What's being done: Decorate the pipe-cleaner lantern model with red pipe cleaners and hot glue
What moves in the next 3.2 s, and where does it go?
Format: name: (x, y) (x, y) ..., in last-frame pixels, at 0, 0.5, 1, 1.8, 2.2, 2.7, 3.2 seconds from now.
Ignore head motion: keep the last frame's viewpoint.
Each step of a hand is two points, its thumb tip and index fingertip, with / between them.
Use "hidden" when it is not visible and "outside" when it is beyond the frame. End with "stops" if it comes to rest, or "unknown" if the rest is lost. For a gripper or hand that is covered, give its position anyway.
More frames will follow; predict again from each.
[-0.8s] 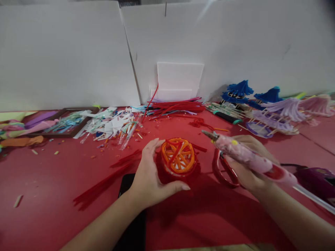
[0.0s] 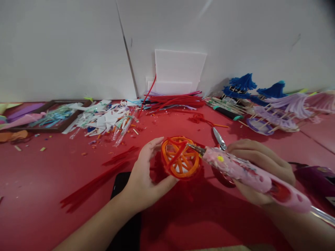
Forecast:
pink hot glue gun: (250, 177) (249, 179) (250, 180) (251, 179) (255, 167) (255, 167) (250, 167)
red and orange pipe-cleaner lantern: (179, 162) (178, 160) (178, 161) (178, 159) (178, 160) (170, 154) (169, 154)
left hand: (177, 175)/(164, 141) (182, 180)/(163, 142) (182, 180)/(163, 142) (178, 175)/(162, 142) (178, 174)/(163, 142) (171, 167)/(155, 140) (168, 169)/(153, 141)
right hand: (233, 171)/(226, 161) (232, 167)/(226, 155) (233, 168)/(227, 159) (235, 171)/(231, 168) (226, 160)/(227, 157) (235, 166)/(231, 162) (238, 167)/(234, 164)

